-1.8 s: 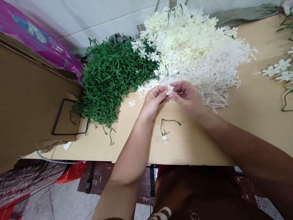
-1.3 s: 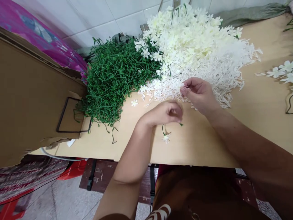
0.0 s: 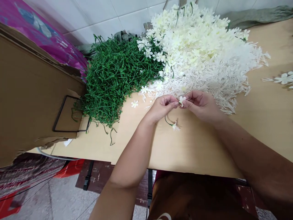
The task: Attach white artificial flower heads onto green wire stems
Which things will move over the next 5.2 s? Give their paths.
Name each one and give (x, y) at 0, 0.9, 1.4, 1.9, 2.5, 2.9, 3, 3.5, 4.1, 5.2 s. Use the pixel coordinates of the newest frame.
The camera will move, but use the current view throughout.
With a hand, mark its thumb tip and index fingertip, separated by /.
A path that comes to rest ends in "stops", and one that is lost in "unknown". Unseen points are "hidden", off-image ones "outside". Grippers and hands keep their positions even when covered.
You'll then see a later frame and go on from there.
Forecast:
left hand: (185, 104)/(178, 105) (179, 102)/(175, 105) (184, 97)/(176, 103) (184, 98)/(179, 101) (180, 94)/(175, 103) (178, 98)/(174, 102) (179, 98)/(175, 103) (181, 99)/(176, 104) (183, 100)/(177, 106) (185, 99)/(177, 109)
right hand: (179, 105)/(185, 103) (175, 104)/(181, 104) (179, 100)/(183, 101) (178, 100)/(183, 98) (182, 99)/(182, 97) (182, 99)/(181, 99) (180, 100)/(182, 101) (184, 98)/(183, 101) (180, 102)/(183, 104) (178, 104)/(186, 105)

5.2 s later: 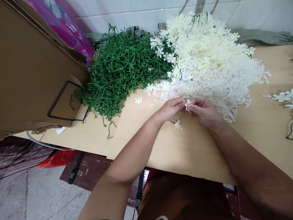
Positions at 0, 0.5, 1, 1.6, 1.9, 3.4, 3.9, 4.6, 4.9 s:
right hand: (185, 106)/(191, 108) (188, 103)/(191, 105) (189, 104)/(190, 105) (183, 106)/(190, 107) (181, 103)/(189, 106) (268, 180)/(250, 172) (244, 183)/(234, 179) (248, 208)/(233, 194) (238, 203)/(225, 190)

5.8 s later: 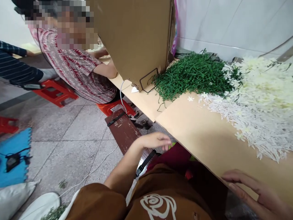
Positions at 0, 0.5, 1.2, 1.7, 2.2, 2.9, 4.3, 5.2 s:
green forked wire stem: (160, 106) (165, 103) (222, 128) (219, 120) (213, 121) (221, 126) (216, 128) (216, 129)
white flower head with stamens: hidden hidden hidden hidden (237, 119) (240, 119) (244, 119) (244, 119)
left hand: (174, 141)/(172, 147) (163, 100)/(162, 100) (234, 119)/(233, 118) (234, 120)/(226, 119) (241, 119)/(233, 118) (252, 119)/(234, 122) (243, 117)/(240, 115) (240, 120)/(240, 117)
right hand: (227, 186)/(221, 180) (244, 192)/(235, 191) (249, 133)/(246, 130) (229, 120)/(227, 120) (240, 121)/(239, 123) (237, 122)/(238, 123) (249, 120)/(248, 123) (246, 121)/(245, 123)

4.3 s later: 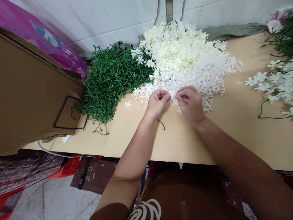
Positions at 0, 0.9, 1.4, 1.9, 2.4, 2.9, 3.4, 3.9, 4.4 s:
green forked wire stem: (160, 122) (160, 122) (160, 121) (161, 121) (162, 121) (158, 119) (161, 129) (160, 119) (158, 109)
white flower head with stamens: (173, 97) (173, 95) (173, 97) (173, 97) (174, 97) (176, 100) (174, 101) (171, 104) (168, 103)
left hand: (172, 94)/(168, 95) (172, 97)/(170, 97) (174, 97)/(170, 98) (176, 98)/(170, 98) (178, 98)/(172, 98) (171, 97)/(170, 98) (161, 124)/(164, 127) (170, 105)/(164, 108) (169, 106)/(166, 110)
right hand: (176, 96)/(177, 99) (175, 97)/(176, 98) (175, 97)/(176, 98) (176, 98)/(177, 98) (178, 97)/(178, 99) (176, 97)/(178, 99) (171, 98)/(177, 99) (168, 106)/(174, 104) (166, 104)/(172, 104)

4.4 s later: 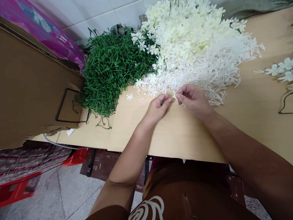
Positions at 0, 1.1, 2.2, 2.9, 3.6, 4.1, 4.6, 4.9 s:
green forked wire stem: (163, 103) (161, 118) (165, 117) (164, 116) (164, 116) (163, 114) (162, 117) (164, 117)
white flower head with stamens: (174, 95) (170, 100) (167, 101) (165, 100) (166, 99) (166, 98) (166, 100) (167, 102)
right hand: (172, 96)/(178, 97) (169, 101)/(175, 101) (170, 101)/(173, 102) (165, 100)/(171, 100) (168, 102)/(172, 99) (172, 97)/(175, 98) (169, 103)/(175, 99) (169, 104)/(175, 100)

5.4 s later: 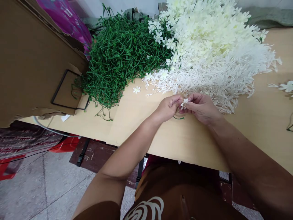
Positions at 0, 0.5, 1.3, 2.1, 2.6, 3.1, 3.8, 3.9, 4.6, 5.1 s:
green forked wire stem: (175, 117) (168, 120) stops
white flower head with stamens: (185, 103) (186, 106) (187, 110) stops
white plastic stamen sprig: hidden hidden hidden (219, 82) (202, 92) (201, 92) (201, 91) (201, 91) (201, 91) (199, 92)
left hand: (189, 99)/(179, 108) (190, 105)/(181, 112) (173, 93)/(173, 96) (191, 93)/(188, 93) (194, 93)/(188, 92) (195, 94)/(188, 94) (197, 94)/(189, 96) (197, 94)/(189, 96) (196, 94)/(189, 96) (195, 94)/(189, 93)
right hand: (179, 107)/(188, 103) (192, 100)/(196, 97) (192, 96)/(189, 99) (209, 86)/(214, 86) (194, 95)/(195, 94) (193, 94)/(196, 93) (194, 93)/(197, 93) (195, 93)/(197, 93) (195, 93)/(196, 94) (194, 93)/(194, 95)

